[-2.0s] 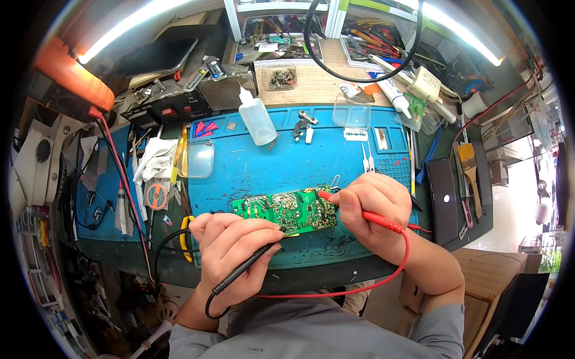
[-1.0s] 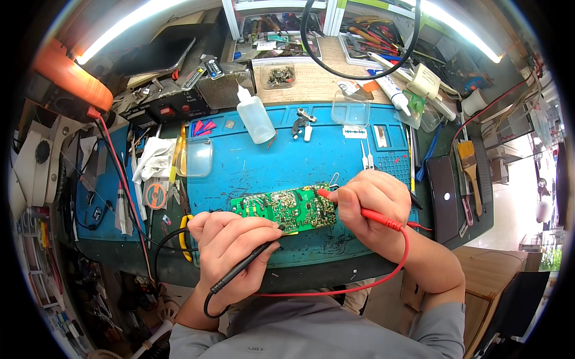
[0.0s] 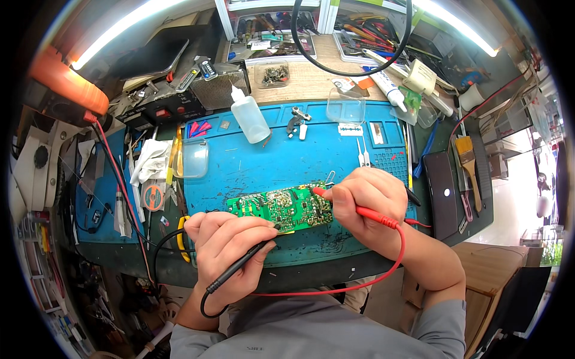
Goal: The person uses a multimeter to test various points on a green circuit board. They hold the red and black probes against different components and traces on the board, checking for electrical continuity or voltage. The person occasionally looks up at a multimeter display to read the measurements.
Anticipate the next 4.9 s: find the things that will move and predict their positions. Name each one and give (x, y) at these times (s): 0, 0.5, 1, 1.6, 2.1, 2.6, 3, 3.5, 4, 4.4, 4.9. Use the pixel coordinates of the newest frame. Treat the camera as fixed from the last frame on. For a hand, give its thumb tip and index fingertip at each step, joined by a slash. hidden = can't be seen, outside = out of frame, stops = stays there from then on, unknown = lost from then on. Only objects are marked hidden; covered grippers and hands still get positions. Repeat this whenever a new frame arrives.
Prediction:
red multimeter probe: (360, 210) (362, 206) (369, 203) (367, 202) (374, 204) (372, 203) (373, 200) stops
black multimeter probe: (240, 263) (246, 260) (252, 257) (250, 256) (241, 262) (240, 262) (245, 261) stops
right hand: (326, 187)/(342, 198) (329, 184)/(341, 197) (338, 180)/(345, 196) (337, 181)/(343, 194) (341, 179)/(356, 196) (348, 178)/(348, 193) (345, 178)/(355, 195) (349, 173)/(352, 191) (341, 175)/(354, 192) (345, 174)/(361, 193) (352, 172)/(352, 186)

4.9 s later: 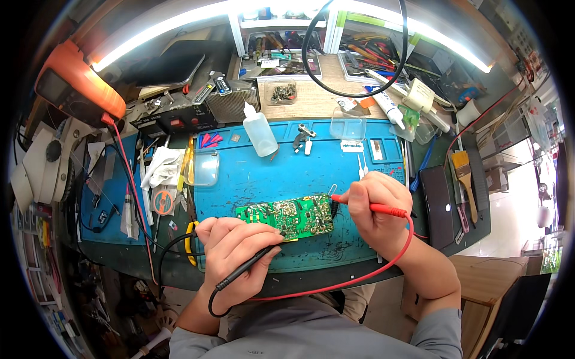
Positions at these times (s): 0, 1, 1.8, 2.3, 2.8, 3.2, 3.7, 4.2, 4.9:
red multimeter probe: (373, 207) (377, 204) (374, 217) (370, 216) (370, 215) (374, 212) (373, 209) (353, 352) outside
black multimeter probe: (250, 263) (257, 261) (246, 266) (247, 266) (248, 266) (257, 262) (259, 260) (265, 319) (241, 316)
right hand: (352, 184)/(352, 197) (354, 182)/(358, 200) (343, 193)/(354, 209) (339, 195)/(350, 209) (339, 192)/(357, 211) (348, 190)/(356, 209) (350, 190)/(353, 207) outside outside

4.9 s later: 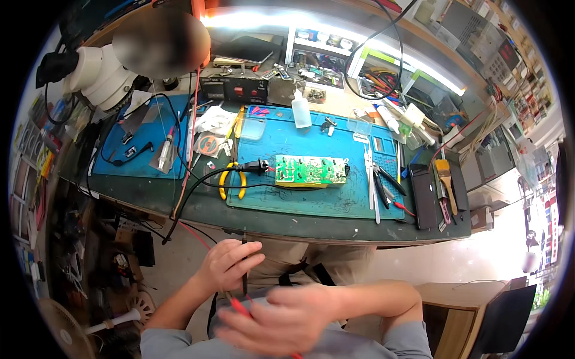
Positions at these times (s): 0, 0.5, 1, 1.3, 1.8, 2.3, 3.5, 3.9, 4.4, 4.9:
left hand: (250, 262)/(260, 256) (204, 281)/(210, 278) (205, 281)/(220, 277) (174, 216)/(193, 211) (152, 166)/(155, 156) (110, 129)/(106, 121) (113, 98)/(112, 94) (78, 168)/(71, 157) (218, 142)/(224, 122) (242, 217)/(253, 210)
right hand: (252, 328)/(239, 320) (218, 288)/(198, 274) (322, 273)/(316, 263) (327, 271)/(320, 262) (348, 259)/(350, 249) (351, 261)/(352, 251) (342, 266)/(348, 257) (342, 258)/(354, 248) (337, 256)/(343, 246) (375, 123)/(389, 118)

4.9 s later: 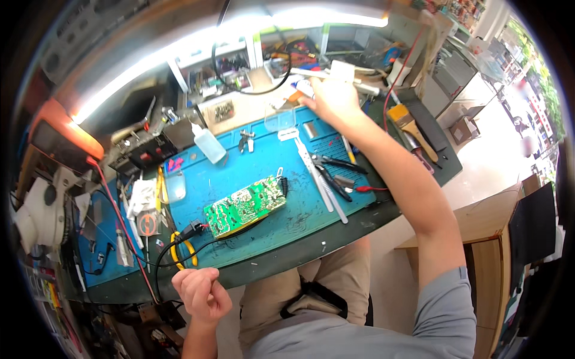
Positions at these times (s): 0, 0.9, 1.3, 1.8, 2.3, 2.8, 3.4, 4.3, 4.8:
smartphone: (391, 159) (391, 159) (391, 159) (374, 145) (396, 141) (386, 131) (369, 123) (381, 139) (381, 139)
left hand: (209, 278)/(209, 273) (215, 288)/(207, 279) (203, 269)/(189, 255) (201, 253)/(185, 238) (204, 253)/(190, 238) (203, 253)/(190, 237) (201, 254)/(189, 238) (202, 270)/(205, 258) (233, 281)/(228, 266)
right hand: (304, 99)/(317, 86) (313, 24)/(317, 19) (386, 127)/(387, 115) (366, 167)/(393, 141) (389, 163)/(412, 139) (377, 148)/(405, 126) (362, 139)/(389, 119) (380, 248)/(390, 234) (373, 246)/(380, 234)

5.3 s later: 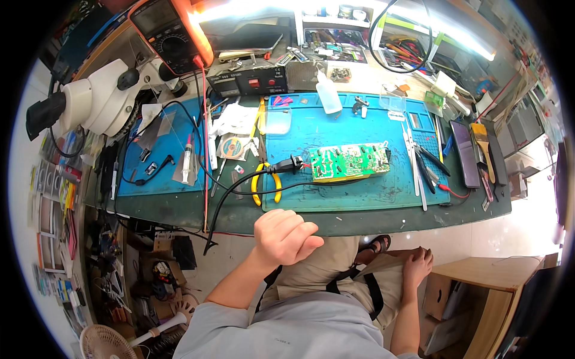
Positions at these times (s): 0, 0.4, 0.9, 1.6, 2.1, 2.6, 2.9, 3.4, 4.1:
left hand: (327, 238)/(308, 230) (327, 237)/(306, 232) (323, 234)/(304, 232) (308, 228)/(301, 227) (286, 217)/(299, 213) (285, 214)/(296, 205) (266, 201)/(279, 193) (322, 281)/(336, 264) (307, 266)/(327, 263)

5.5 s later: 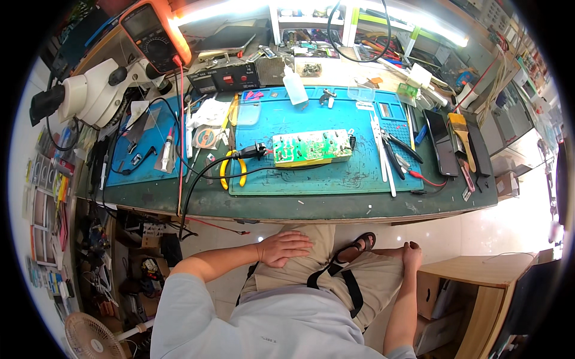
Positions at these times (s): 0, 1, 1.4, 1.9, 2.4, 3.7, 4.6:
left hand: (285, 256)/(308, 253) (284, 255)/(307, 253) (284, 256)/(308, 253) (285, 256)/(308, 253) (285, 256)/(308, 253) (285, 83)/(264, 80) (327, 66)/(320, 36)

